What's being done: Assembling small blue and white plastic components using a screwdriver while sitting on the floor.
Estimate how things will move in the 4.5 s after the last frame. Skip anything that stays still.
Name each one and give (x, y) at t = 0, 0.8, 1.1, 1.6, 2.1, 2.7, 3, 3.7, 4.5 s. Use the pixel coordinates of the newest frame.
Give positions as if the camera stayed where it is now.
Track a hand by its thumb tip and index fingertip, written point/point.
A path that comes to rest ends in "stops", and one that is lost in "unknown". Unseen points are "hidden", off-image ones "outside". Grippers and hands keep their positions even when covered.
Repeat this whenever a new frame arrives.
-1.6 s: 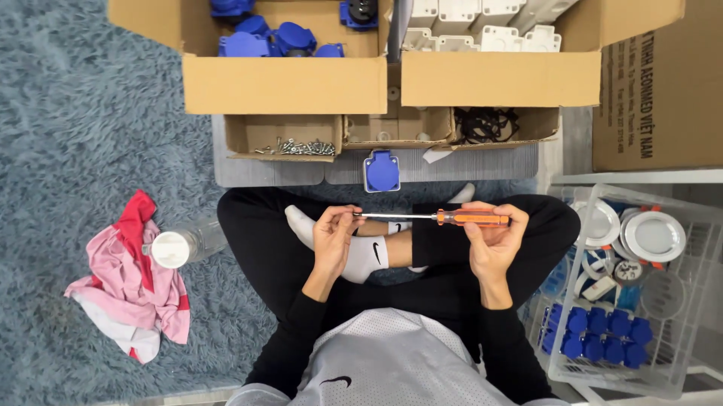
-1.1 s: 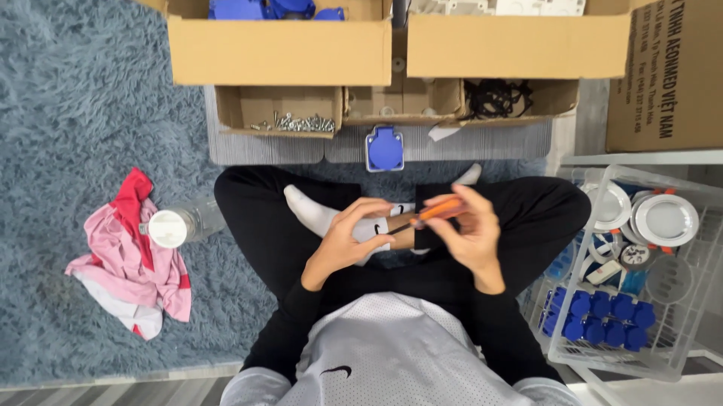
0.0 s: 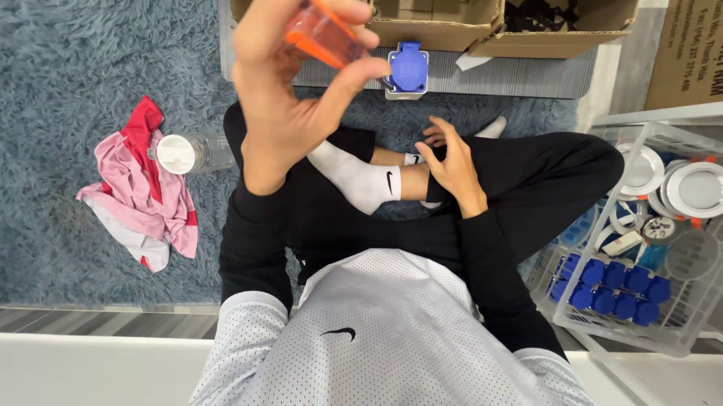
orange-handled screwdriver: (333, 41) (382, 31) (369, 20) (377, 44) (373, 54) (382, 43) (386, 38) (381, 46) (372, 39)
left hand: (387, 61)/outside (422, 30)/outside (368, 7)/outside (375, 38)/outside (366, 35)/outside (391, 50)/outside (384, 42)/outside (399, 60)/outside (370, 43)/outside
right hand: (419, 145)/(430, 118) (391, 99)/(415, 62) (383, 95)/(401, 58) (384, 95)/(401, 62) stops

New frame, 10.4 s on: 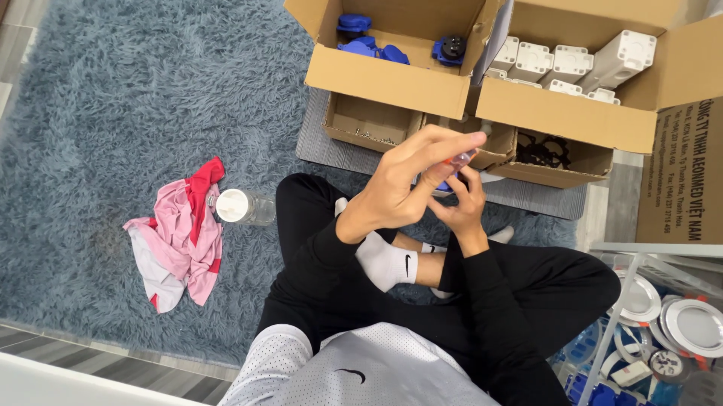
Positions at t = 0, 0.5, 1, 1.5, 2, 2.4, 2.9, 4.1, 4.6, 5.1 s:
orange-handled screwdriver: (458, 161) (455, 172) (413, 167) (333, 109) (357, 103) (356, 106) (338, 129) (388, 240) (385, 234) (378, 227)
white socket box with blue cover: (439, 182) (438, 182) (443, 176) (436, 169) (436, 160) (436, 158) (440, 163) (445, 181) stops
small metal screw: hidden hidden hidden hidden hidden (395, 85) (393, 106) (436, 239) stops
left hand: (451, 166)/(478, 138) (463, 177)/(474, 145) (423, 172)/(424, 143) (319, 127)/(288, 110) (351, 120)/(332, 98) (348, 124)/(324, 105) (320, 151)/(286, 140) (375, 250)/(353, 227) (370, 242)/(349, 217) (365, 235)/(339, 208)
right hand: (427, 187)/(444, 173) (430, 187)/(448, 181) (424, 192)/(444, 175) (421, 193)/(444, 174) (424, 197)/(446, 178) (423, 196)/(446, 177) (423, 195)/(446, 174) (433, 244)/(438, 234) (443, 238)/(443, 232) (439, 243)/(443, 238)

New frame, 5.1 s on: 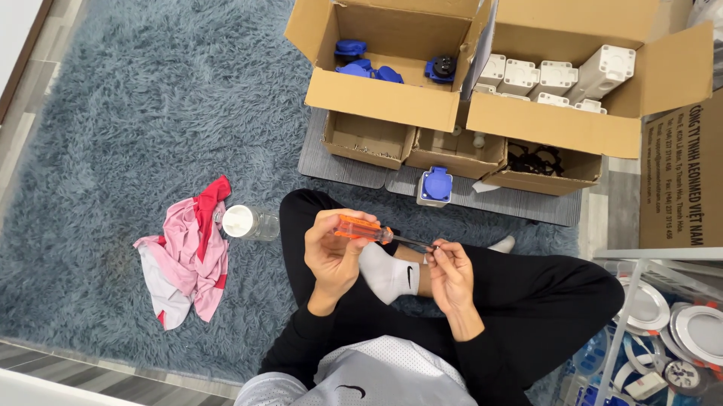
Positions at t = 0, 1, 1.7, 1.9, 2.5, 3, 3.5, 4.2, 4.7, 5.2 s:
orange-handled screwdriver: (374, 232) (346, 227) (398, 168) (410, 162) (451, 163) (450, 166) (443, 165) (441, 163) (441, 171) (445, 170)
small metal screw: (434, 249) (410, 234) (425, 189) hidden hidden hidden hidden hidden hidden hidden
left hand: (362, 240)/(336, 214) (339, 240)/(301, 208) (403, 175)/(381, 147) (421, 172)/(403, 145) (459, 173)/(467, 143) (447, 160)/(474, 143) (442, 161)/(466, 139) (446, 168)/(464, 141) (439, 163)/(468, 148) (442, 167)/(466, 142)
right hand: (438, 251)/(442, 246) (454, 201)/(426, 188) (434, 201)/(445, 181) stops

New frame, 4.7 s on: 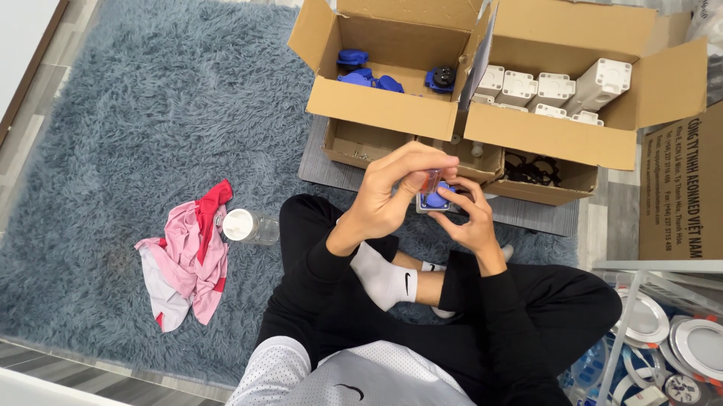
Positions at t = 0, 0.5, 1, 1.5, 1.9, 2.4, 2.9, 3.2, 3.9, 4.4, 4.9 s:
left hand: (429, 173)/(457, 159) (432, 176)/(455, 153) (437, 180)/(453, 151) (436, 180)/(451, 149) (449, 190)/(452, 149) (445, 188)/(457, 157) (434, 180)/(453, 155) (441, 189)/(451, 156) (431, 182)/(456, 159) (433, 185)/(454, 158) (441, 190)/(452, 158)

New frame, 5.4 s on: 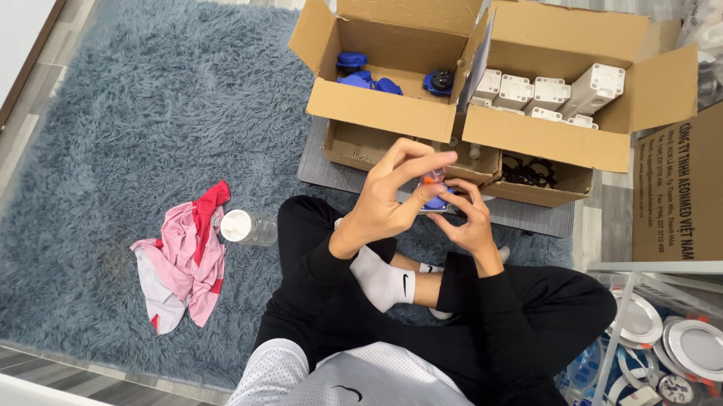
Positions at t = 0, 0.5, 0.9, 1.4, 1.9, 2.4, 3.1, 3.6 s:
left hand: (441, 187)/(451, 154) (432, 178)/(452, 153) (430, 179)/(452, 155) (428, 178)/(454, 156) (429, 181)/(450, 154) (435, 187)/(449, 156) (441, 189)/(450, 157) (436, 182)/(449, 159)

